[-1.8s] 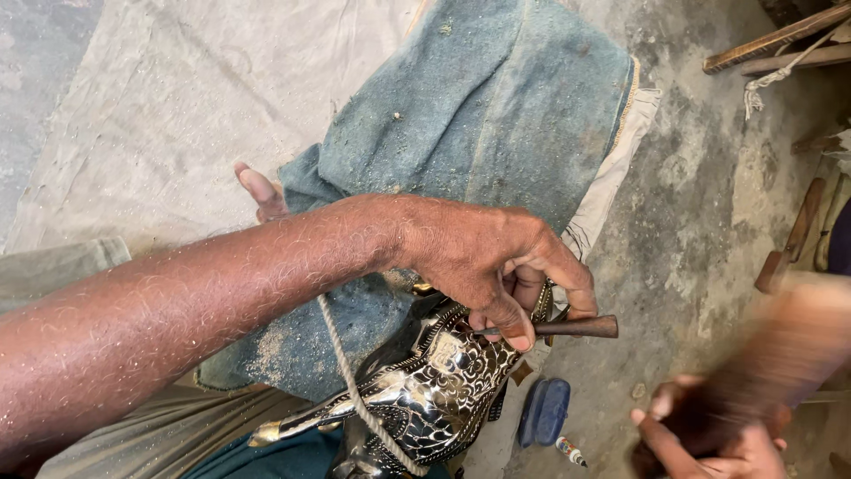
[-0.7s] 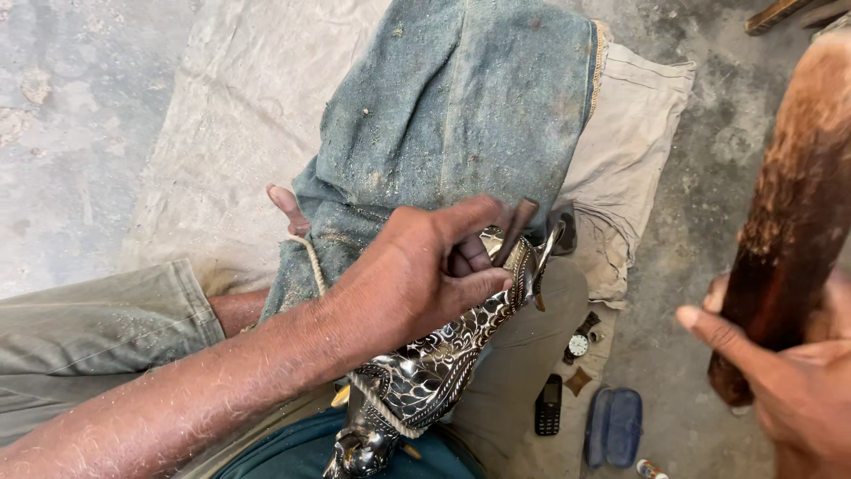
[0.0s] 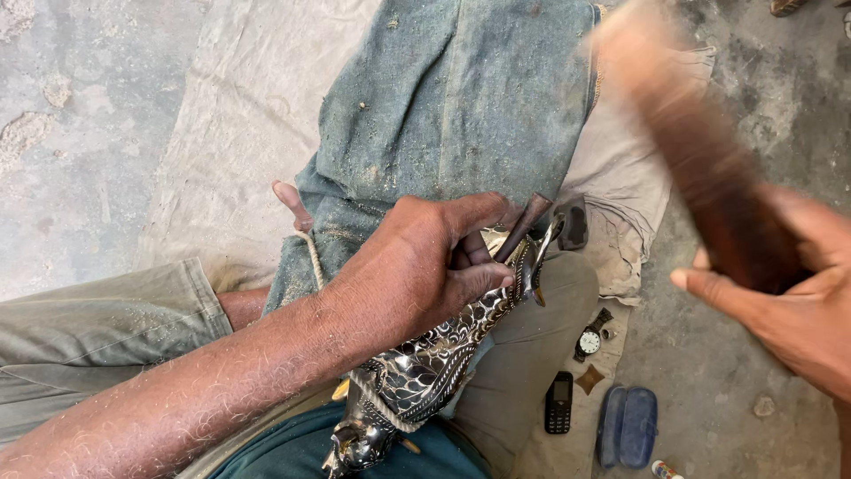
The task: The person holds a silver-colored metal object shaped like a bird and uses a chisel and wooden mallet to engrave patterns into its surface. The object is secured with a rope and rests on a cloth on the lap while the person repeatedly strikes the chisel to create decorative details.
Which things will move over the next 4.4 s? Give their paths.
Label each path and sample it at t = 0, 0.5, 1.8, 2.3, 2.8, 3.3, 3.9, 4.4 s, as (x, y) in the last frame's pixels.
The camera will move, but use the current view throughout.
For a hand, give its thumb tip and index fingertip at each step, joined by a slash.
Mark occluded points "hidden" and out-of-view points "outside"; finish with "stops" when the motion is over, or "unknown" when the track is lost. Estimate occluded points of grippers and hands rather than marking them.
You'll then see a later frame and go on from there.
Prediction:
metal chisel: (519, 230) (515, 227) (513, 229) (502, 226) (505, 223) (539, 246) (562, 274) (568, 274)
wooden mallet stick: (701, 153) (663, 178) (667, 181) (769, 315) (813, 270) (814, 319) outside outside
engraved metal figurine: (419, 362) (418, 362) (416, 357) (416, 368) (416, 367) (408, 360) (399, 355) (403, 353)
left hand: (510, 284)/(510, 228) (506, 279)/(504, 223) (503, 278)/(511, 215) (505, 276)/(494, 231) (502, 275)/(502, 212) (520, 289)/(544, 225) (522, 314)/(574, 261) (520, 312)/(578, 256)
right hand: (693, 297)/(684, 232) (684, 274)/(691, 217) (678, 291)/(680, 226) (764, 258)/(769, 248) (748, 208)/(775, 205) (770, 315)/(808, 275) (742, 408)/(765, 379) (730, 443)/(761, 419)

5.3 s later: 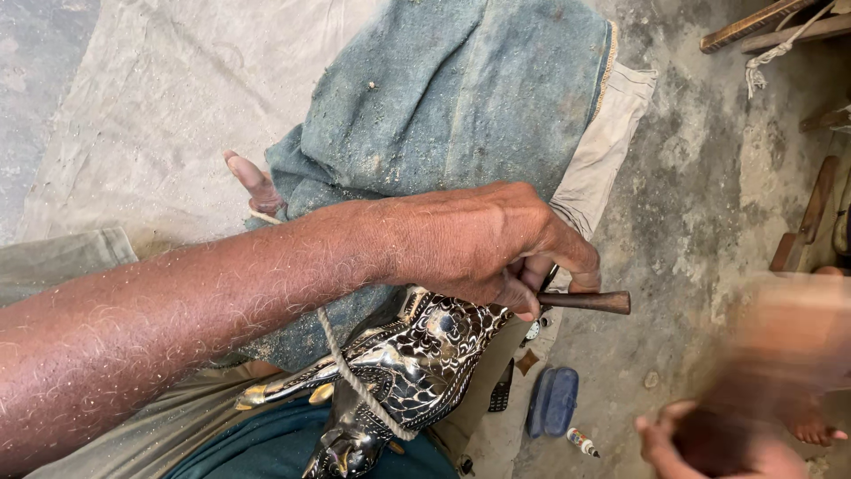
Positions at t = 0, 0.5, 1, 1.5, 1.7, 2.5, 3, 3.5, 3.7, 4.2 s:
metal chisel: (580, 301) (578, 303) (579, 303) (575, 305) (574, 303) (581, 279) (563, 267) (552, 255) (557, 264) (570, 228)
wooden mallet stick: (765, 373) (764, 454) (793, 442) (702, 380) (804, 437) (759, 416) (763, 292) (736, 410) (742, 394) (734, 276)
engraved metal figurine: (415, 363) (412, 362) (413, 361) (410, 363) (412, 362) (415, 368) (419, 366) (422, 369) (422, 371) (430, 373)
left hand: (534, 329)/(590, 296) (533, 328)/(589, 300) (529, 331)/(591, 300) (527, 329)/(586, 299) (525, 326)/(589, 298) (545, 309)/(586, 274) (532, 308)/(562, 244) (535, 304)/(560, 238) (531, 310)/(560, 245) (541, 284)/(568, 218)
right hand: (653, 428)/(674, 428) (671, 421)/(693, 434) (710, 414)/(699, 399) (679, 447)/(689, 416) (689, 434)/(708, 417) (654, 425)/(677, 413) (680, 373)/(732, 321) (726, 376)/(745, 365) (728, 388)/(738, 355) (675, 353)/(700, 321)

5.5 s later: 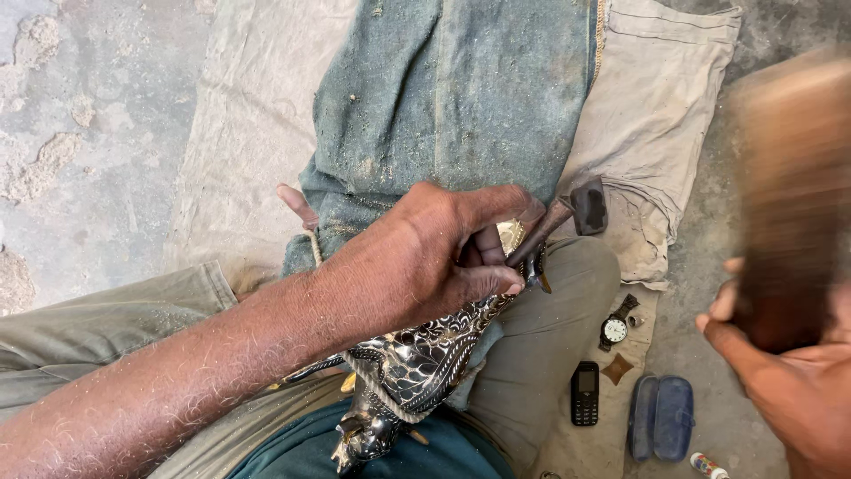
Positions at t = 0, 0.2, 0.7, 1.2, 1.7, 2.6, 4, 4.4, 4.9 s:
metal chisel: (536, 236) (551, 261) (548, 246) (548, 256) (546, 253) (544, 248) (537, 245) (535, 247) (549, 251)
wooden mallet stick: (791, 206) (679, 249) (722, 251) (818, 236) (787, 219) (699, 191) (760, 186) (810, 331) (740, 252)
engraved metal figurine: (419, 359) (417, 361) (419, 362) (418, 358) (412, 359) (409, 359) (408, 361) (407, 370) (407, 375)
left hand: (520, 292)/(536, 217) (527, 299)/(553, 228) (524, 295)/(543, 231) (521, 306)/(556, 229) (523, 301)/(551, 233) (521, 295)/(550, 217) (515, 291)/(545, 216) (523, 294)/(527, 236) (536, 290)/(562, 226)
right hand: (716, 324)/(742, 289) (702, 325)/(717, 285) (698, 357)/(709, 320) (734, 341)/(759, 301) (719, 333)/(747, 289) (695, 313)/(703, 269) (686, 312)/(697, 276) (752, 327)/(804, 290) (734, 357)/(754, 317)

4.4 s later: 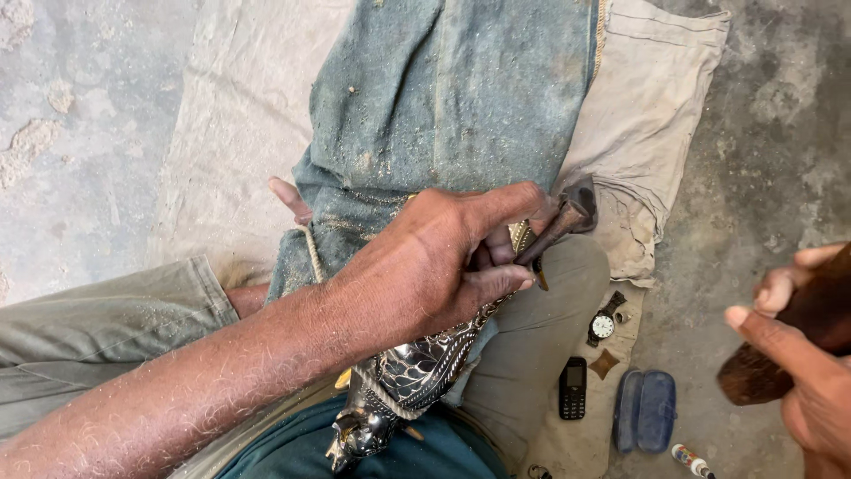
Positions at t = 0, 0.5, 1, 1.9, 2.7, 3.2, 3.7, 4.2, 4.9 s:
metal chisel: (545, 239) (561, 243) (548, 231) (571, 250) (577, 256) (576, 261) (576, 263) (577, 265) (585, 273)
wooden mallet stick: (802, 326) (734, 249) (821, 371) (742, 305) (850, 356) (735, 327) (757, 312) outside outside
engraved metal figurine: (415, 362) (415, 367) (408, 356) (408, 350) stops
left hand: (532, 286)/(538, 228) (546, 282)/(575, 218) (528, 284)/(543, 219) (539, 287)/(581, 220) (540, 297)/(605, 230) (538, 296)/(602, 240) (534, 300)/(609, 230) (536, 301)/(611, 243) (551, 305)/(626, 249)
right hand: (745, 322)/(797, 286) (726, 351)/(746, 312) (729, 381)/(775, 340) (762, 381)/(785, 348) (734, 378)/(765, 345) (731, 382)/(756, 357) (729, 392)/(752, 360) (741, 376)/(763, 360) (745, 381)/(777, 383)

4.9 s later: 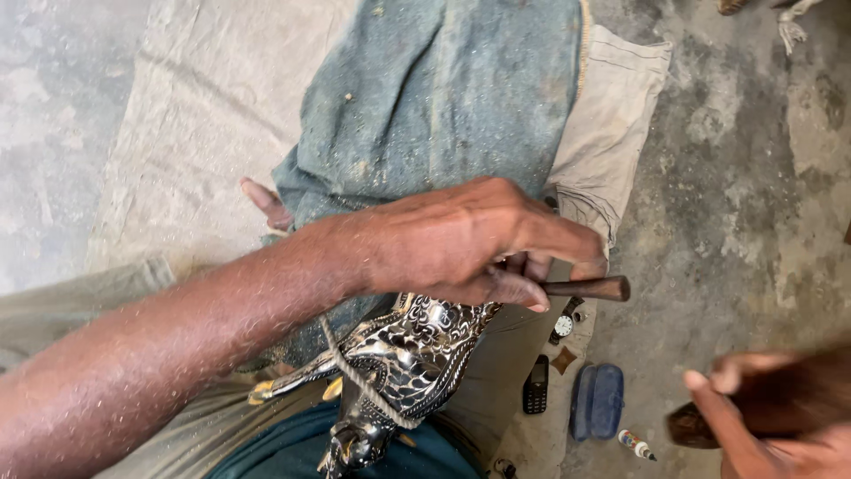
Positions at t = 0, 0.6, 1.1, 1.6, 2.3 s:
wooden mallet stick: (785, 397) (766, 424) (759, 344) (801, 415) (799, 331)
left hand: (550, 318)/(616, 268) (546, 325)/(625, 280) (545, 319)/(619, 268) (541, 321)/(617, 281) (537, 308)/(596, 262)
right hand: (692, 375)/(718, 376) (688, 379)/(721, 369) (677, 397)/(705, 367) (758, 379)/(728, 388) (711, 387)/(733, 374)

